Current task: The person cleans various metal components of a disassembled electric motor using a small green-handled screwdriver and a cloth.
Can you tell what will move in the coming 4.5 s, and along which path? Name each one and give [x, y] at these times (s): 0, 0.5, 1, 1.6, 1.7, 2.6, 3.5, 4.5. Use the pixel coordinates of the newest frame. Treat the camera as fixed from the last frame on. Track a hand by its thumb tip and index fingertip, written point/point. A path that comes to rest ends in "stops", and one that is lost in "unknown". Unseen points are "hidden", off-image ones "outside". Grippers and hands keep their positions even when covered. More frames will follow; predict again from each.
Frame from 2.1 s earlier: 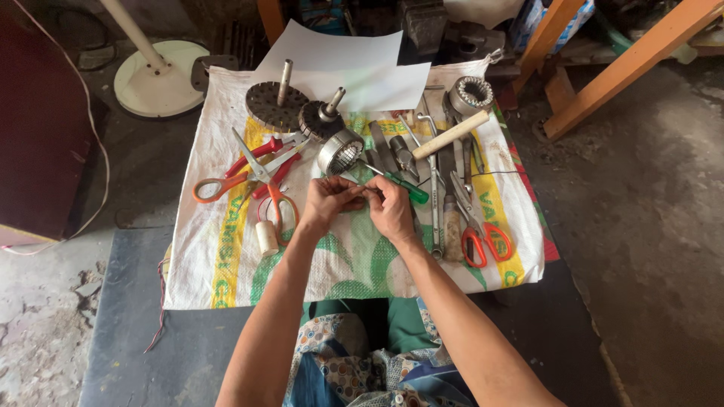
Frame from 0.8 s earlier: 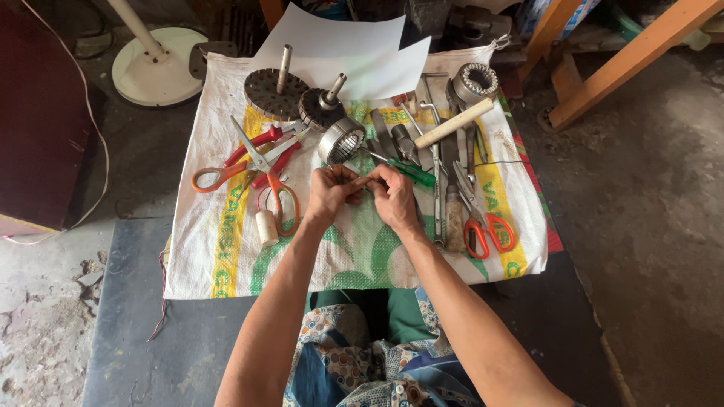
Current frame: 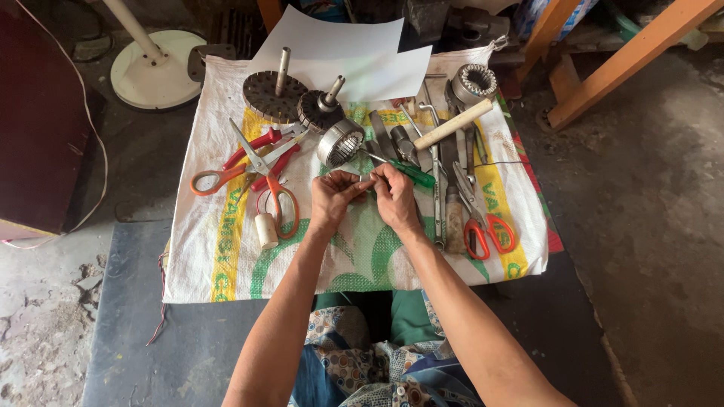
flat steel ruler: [377, 154] [377, 154] [377, 154] [377, 154] [377, 154] [377, 154] [377, 188] [379, 168]
left hand: [366, 183]/[362, 182] [358, 187]/[352, 183] [368, 195]/[364, 183] [368, 177]/[366, 182] [370, 178]/[366, 183] [370, 194]/[369, 190] [351, 216]/[358, 192] [367, 213]/[360, 189]
right hand: [374, 175]/[374, 177] [365, 183]/[364, 181] [375, 183]/[377, 183] [375, 183]/[378, 185] [376, 184]/[376, 182] [394, 176]/[392, 174] [395, 203]/[401, 188] [389, 179]/[405, 176]

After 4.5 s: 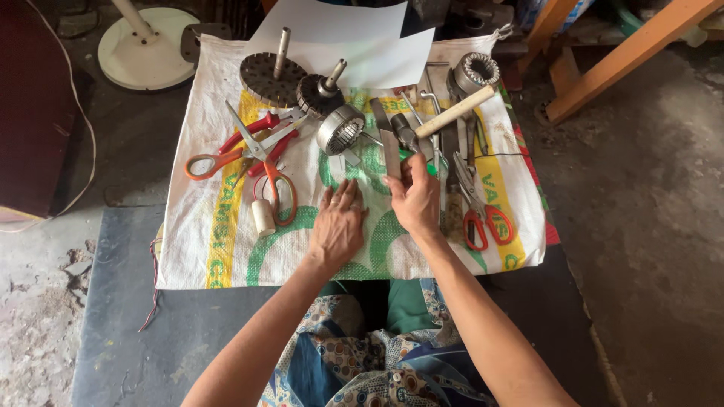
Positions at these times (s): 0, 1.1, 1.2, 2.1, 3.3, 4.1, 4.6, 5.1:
flat steel ruler: [393, 162] [385, 146] [385, 144] [374, 137] [394, 146] [370, 213] stops
left hand: [363, 208]/[355, 184] [361, 207]/[363, 182] [360, 207]/[363, 183] [359, 207]/[357, 194] [357, 199]/[351, 174] [347, 206]/[348, 154] stops
right hand: [386, 174]/[402, 171] [371, 167]/[376, 163] [370, 168]/[378, 165] [362, 170]/[373, 166] [377, 166]/[377, 167] [380, 216]/[371, 197] [361, 212]/[375, 195] [360, 207]/[372, 197]

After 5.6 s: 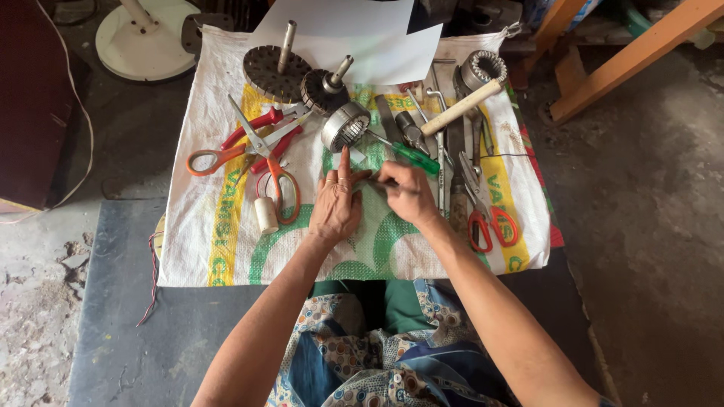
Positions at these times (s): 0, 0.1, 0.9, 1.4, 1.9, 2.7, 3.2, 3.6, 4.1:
flat steel ruler: [387, 188] [392, 196] [377, 194] [411, 163] [383, 167] stops
small translucent insulation strip: hidden hidden hidden hidden [360, 173] [374, 179] stops
left hand: [356, 196]/[341, 146] [356, 196]/[340, 148] [356, 194]/[348, 152] [361, 185]/[361, 149] [363, 174]/[361, 166] [369, 174]/[369, 178] [374, 183]/[371, 181] [375, 183]/[369, 182] [374, 184]/[364, 186]
right hand: [381, 179]/[384, 185] [376, 186]/[385, 183] [372, 189]/[377, 189] [415, 173]/[431, 149] [381, 179]/[380, 170] [379, 181]/[378, 179] [376, 184]/[379, 181] [384, 186]/[379, 182] [378, 187]/[375, 186]

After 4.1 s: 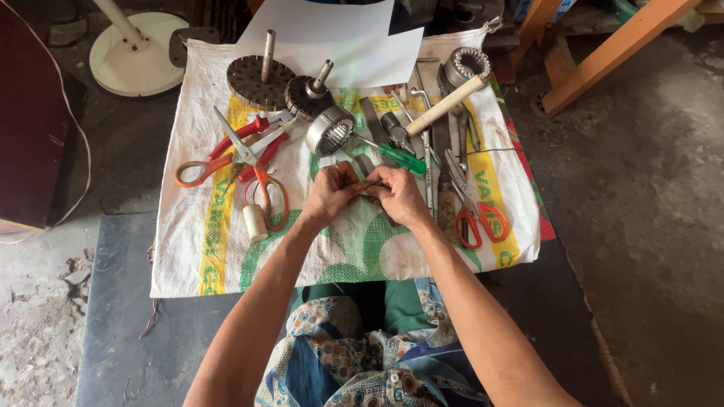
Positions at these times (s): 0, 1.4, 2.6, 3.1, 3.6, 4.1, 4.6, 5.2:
flat steel ruler: [366, 165] [366, 165] [366, 165] [366, 165] [366, 165] [366, 165] [377, 203] [374, 149]
left hand: [365, 186]/[354, 188] [366, 175]/[365, 177] [362, 177]/[357, 180] [359, 177]/[358, 177] [360, 176]/[356, 176] [352, 199]/[357, 182] [347, 199]/[353, 170] [350, 202]/[358, 173]
right hand: [368, 189]/[365, 188] [372, 175]/[373, 177] [366, 185]/[368, 184] [378, 189]/[369, 186] [384, 191]/[389, 184] [393, 208]/[397, 185] [385, 195]/[393, 184] [379, 152]/[398, 143]

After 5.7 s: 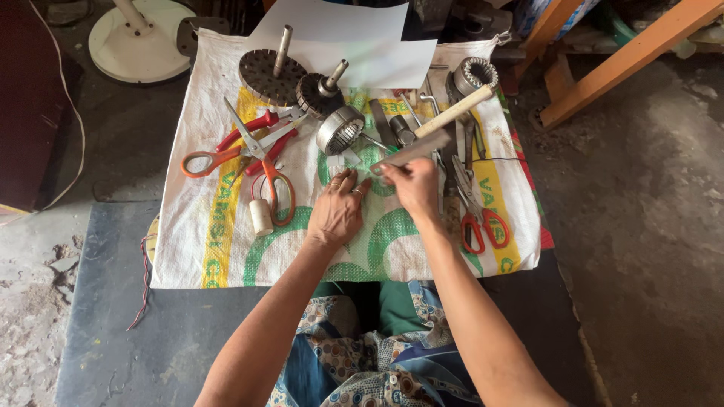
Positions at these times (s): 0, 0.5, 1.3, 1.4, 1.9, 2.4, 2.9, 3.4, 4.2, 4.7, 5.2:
flat steel ruler: [409, 150] [394, 146] [389, 138] [389, 137] [389, 130] [396, 134] [386, 134] [386, 133] [396, 139] [389, 177] [397, 187]
left hand: [353, 203]/[366, 177] [355, 203]/[364, 176] [355, 201]/[366, 179] [356, 202]/[365, 179] [358, 202]/[366, 180] [359, 200]/[365, 181] [360, 200]/[365, 181] [361, 200]/[366, 182] [359, 191]/[359, 160] [350, 185]/[358, 152] [349, 187]/[346, 141]
right hand: [384, 162]/[384, 161] [373, 167]/[378, 164] [368, 165]/[380, 161] [369, 162]/[382, 159] [367, 159]/[377, 154] [372, 154]/[375, 151] [369, 164]/[377, 157] [368, 162]/[377, 157] [374, 159]/[374, 157] [378, 176]/[376, 174] [377, 182]/[376, 179]

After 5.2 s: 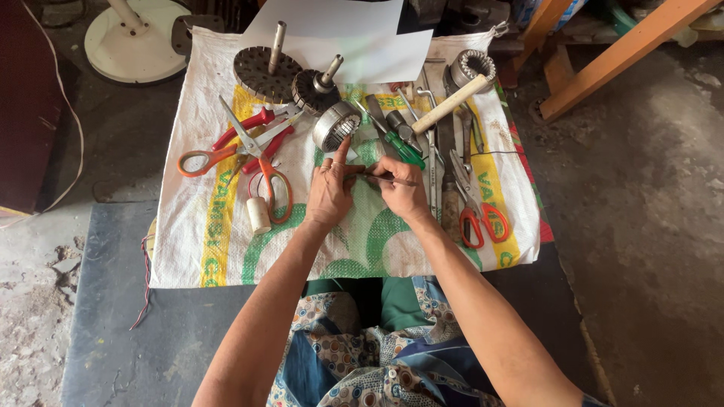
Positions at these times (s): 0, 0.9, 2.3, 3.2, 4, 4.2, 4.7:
flat steel ruler: [394, 181] [378, 203] [376, 196] [403, 129] stops
left hand: [348, 182]/[344, 136] [343, 191]/[346, 141] [342, 181]/[343, 138] [351, 182]/[347, 132] [359, 177]/[352, 145] [362, 174]/[348, 152] [355, 166]/[354, 158]
right hand: [376, 176]/[375, 174] [383, 196]/[373, 186] [363, 183]/[374, 185] [398, 160]/[405, 143] [371, 174]/[369, 169] [379, 167]/[376, 166] [372, 171]/[374, 158]

